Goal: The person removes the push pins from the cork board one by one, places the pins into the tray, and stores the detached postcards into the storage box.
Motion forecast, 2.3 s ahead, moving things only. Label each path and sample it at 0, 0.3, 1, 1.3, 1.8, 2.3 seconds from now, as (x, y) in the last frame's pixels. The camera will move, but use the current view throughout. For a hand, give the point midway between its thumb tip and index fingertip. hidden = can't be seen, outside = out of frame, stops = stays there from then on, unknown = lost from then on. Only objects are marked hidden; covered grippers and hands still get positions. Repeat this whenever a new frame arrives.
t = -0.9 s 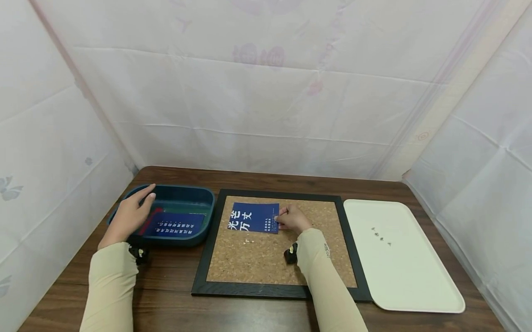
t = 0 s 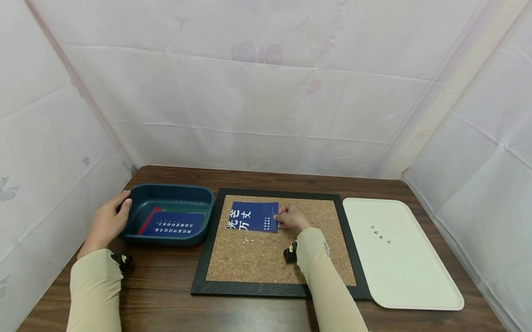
left hand: (121, 194) (113, 196) (106, 203) stops

